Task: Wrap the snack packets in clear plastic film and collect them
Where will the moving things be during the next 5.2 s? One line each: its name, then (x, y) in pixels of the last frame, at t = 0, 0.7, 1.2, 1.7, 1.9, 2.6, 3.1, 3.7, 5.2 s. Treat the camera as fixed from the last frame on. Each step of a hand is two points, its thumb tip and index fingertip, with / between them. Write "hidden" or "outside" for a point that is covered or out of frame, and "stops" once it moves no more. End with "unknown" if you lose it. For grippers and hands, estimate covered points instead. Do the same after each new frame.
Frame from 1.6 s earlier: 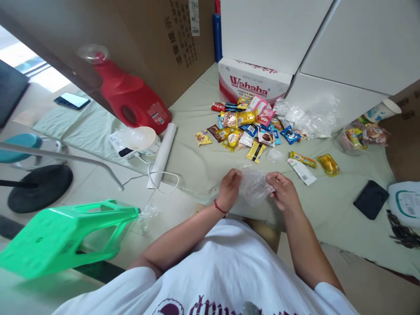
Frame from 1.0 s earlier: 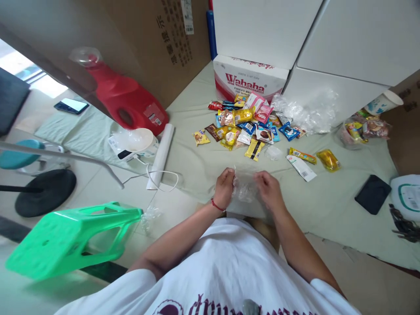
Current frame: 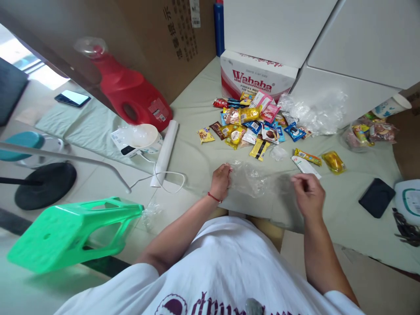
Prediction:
clear plastic film sheet: (253, 179) (259, 188) (257, 189) (257, 187) (257, 184) (264, 197) (270, 197) (253, 190) (253, 182)
right hand: (293, 179)/(291, 177) (257, 217)/(256, 221) (282, 191)/(284, 191) (289, 186)/(289, 180) (288, 182)/(289, 179) (288, 183)/(288, 180) (299, 186)/(300, 182) (261, 175)/(259, 166) (242, 217)/(234, 204)

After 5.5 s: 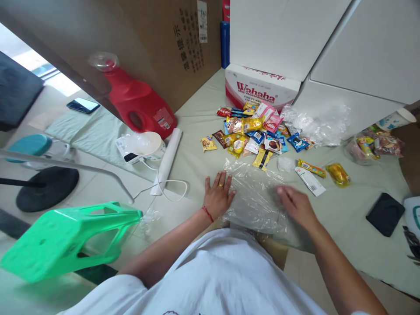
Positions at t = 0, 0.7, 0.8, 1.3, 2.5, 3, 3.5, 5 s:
clear plastic film sheet: (256, 197) (247, 203) (247, 203) (247, 203) (247, 203) (247, 203) (251, 200) (256, 188)
yellow snack packet with black stripe: (262, 158) (260, 178) (248, 188) (245, 191) (244, 190) (246, 189) (251, 190) (254, 190)
left hand: (233, 190)/(232, 176) (231, 189)/(231, 176) (230, 188)/(232, 175) (227, 187)/(231, 175) (228, 187)/(231, 174) (227, 186)/(229, 173) (217, 223)/(229, 221) (245, 196)/(255, 191)
right hand: (275, 190)/(271, 191) (265, 186)/(257, 166) (254, 196)/(244, 179) (224, 152)/(226, 151) (246, 199)/(244, 180) (248, 199)/(246, 180) (269, 231)/(258, 224) (255, 176)/(251, 177)

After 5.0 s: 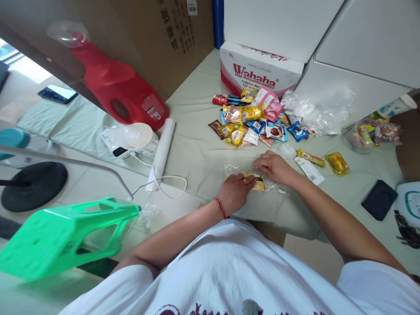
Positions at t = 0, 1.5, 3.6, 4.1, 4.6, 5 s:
clear plastic film sheet: (257, 180) (245, 184) (390, 129) hidden hidden hidden
yellow snack packet with black stripe: (255, 182) (245, 185) (390, 128) hidden hidden hidden
film-wrapped bundle of snacks: (363, 136) (363, 136) (380, 126) (384, 120) (387, 114) (387, 114)
left hand: (246, 189)/(256, 183) (239, 184)/(236, 186) (234, 190)/(241, 187) (234, 188)/(239, 187) (234, 187)/(241, 188) (234, 189)/(240, 190)
right hand: (256, 168)/(252, 169) (251, 195)/(240, 195) (376, 141)/(381, 131) unknown

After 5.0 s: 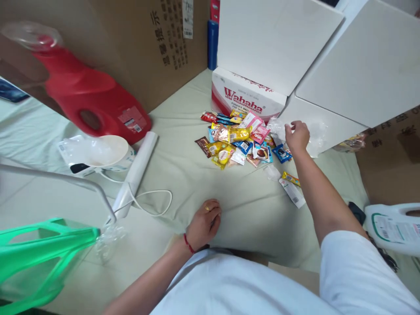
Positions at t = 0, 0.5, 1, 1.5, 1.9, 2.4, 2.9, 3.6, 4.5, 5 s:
clear plastic film sheet: (278, 130) (264, 162) (246, 205) (250, 205) (245, 204) (238, 210) (241, 217) (244, 225) (248, 202) (248, 201)
left hand: (218, 214)/(225, 216) (228, 201)/(234, 205) (233, 206)/(226, 207) (230, 203)/(227, 200) (232, 204)/(226, 205) (233, 211)/(228, 213) (245, 228)/(238, 213) (245, 228)/(242, 219) (230, 211)/(227, 207) (233, 212)/(228, 206)

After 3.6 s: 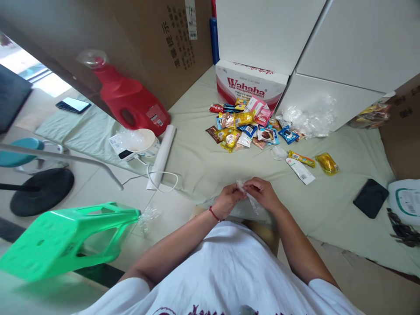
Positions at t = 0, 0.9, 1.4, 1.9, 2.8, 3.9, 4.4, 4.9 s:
clear plastic film sheet: (251, 196) (252, 176) (251, 175) (248, 187) (255, 178) (256, 181) stops
pink snack packet: (263, 116) (263, 116) (263, 116) (263, 116) (263, 116) (263, 116) (263, 116) (261, 124)
left hand: (249, 195)/(247, 190) (236, 182)/(234, 181) (239, 183)/(235, 180) unknown
right hand: (245, 188)/(242, 186) (276, 158)/(276, 162) (244, 182)/(246, 184) (272, 195)/(272, 197) (275, 168)/(275, 175) (275, 114)/(279, 113) (253, 110)/(255, 97) (255, 121)/(264, 111)

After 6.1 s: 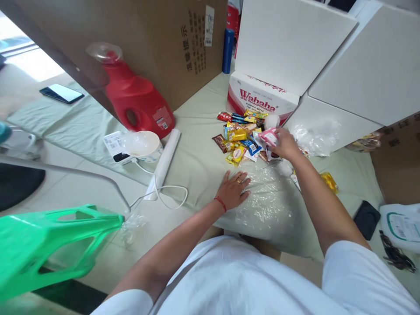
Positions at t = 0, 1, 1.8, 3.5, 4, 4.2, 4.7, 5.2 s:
clear plastic film sheet: (264, 199) (264, 199) (264, 199) (255, 188) (255, 195) (260, 195) (274, 193) (269, 192)
pink snack packet: (270, 137) (256, 193) (264, 193) (262, 190) (261, 195) (261, 195) (270, 193) (266, 190)
pink and white snack packet: (270, 136) (256, 191) (264, 192) (262, 189) (261, 194) (262, 194) (270, 192) (267, 189)
left hand: (249, 193)/(252, 180) (240, 191)/(243, 178) (237, 218)/(244, 202) (254, 202)/(263, 198) (240, 184)/(234, 182) (242, 191)/(239, 193) (264, 192)/(266, 189) (265, 196)/(259, 187)
right hand: (270, 150)/(275, 134) (260, 201)/(252, 184) (281, 222)/(277, 208) (268, 195)/(257, 191) (270, 201)/(258, 200) (269, 201)/(258, 200) (280, 189)/(281, 185) (272, 194)/(268, 197)

